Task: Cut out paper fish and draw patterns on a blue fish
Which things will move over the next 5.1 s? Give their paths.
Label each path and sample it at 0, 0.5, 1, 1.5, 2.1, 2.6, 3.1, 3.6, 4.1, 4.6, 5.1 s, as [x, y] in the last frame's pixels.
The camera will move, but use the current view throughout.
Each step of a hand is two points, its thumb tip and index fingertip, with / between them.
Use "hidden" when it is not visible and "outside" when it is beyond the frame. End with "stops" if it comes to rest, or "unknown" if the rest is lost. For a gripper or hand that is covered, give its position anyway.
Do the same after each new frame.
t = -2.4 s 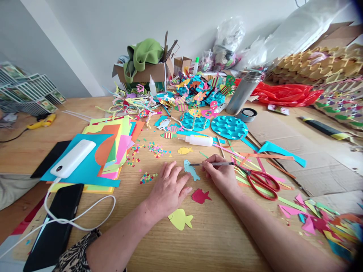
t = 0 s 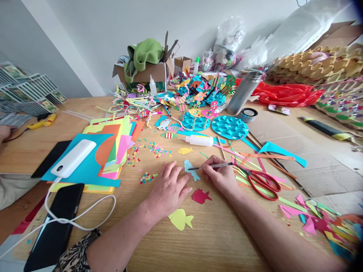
right hand: [200, 165]/[205, 169] [201, 165]/[205, 169] [205, 159]/[208, 162] [203, 158]/[206, 163] [203, 161]/[205, 163] stops

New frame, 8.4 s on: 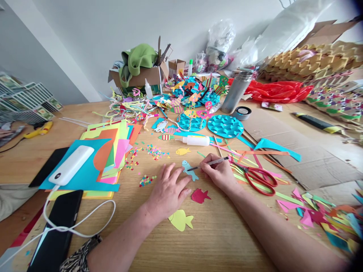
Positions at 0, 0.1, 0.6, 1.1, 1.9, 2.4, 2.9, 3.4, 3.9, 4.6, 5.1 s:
right hand: [200, 165]/[203, 168] [200, 166]/[203, 168] [199, 166]/[202, 169] [198, 165]/[201, 169] [201, 159]/[205, 164] stops

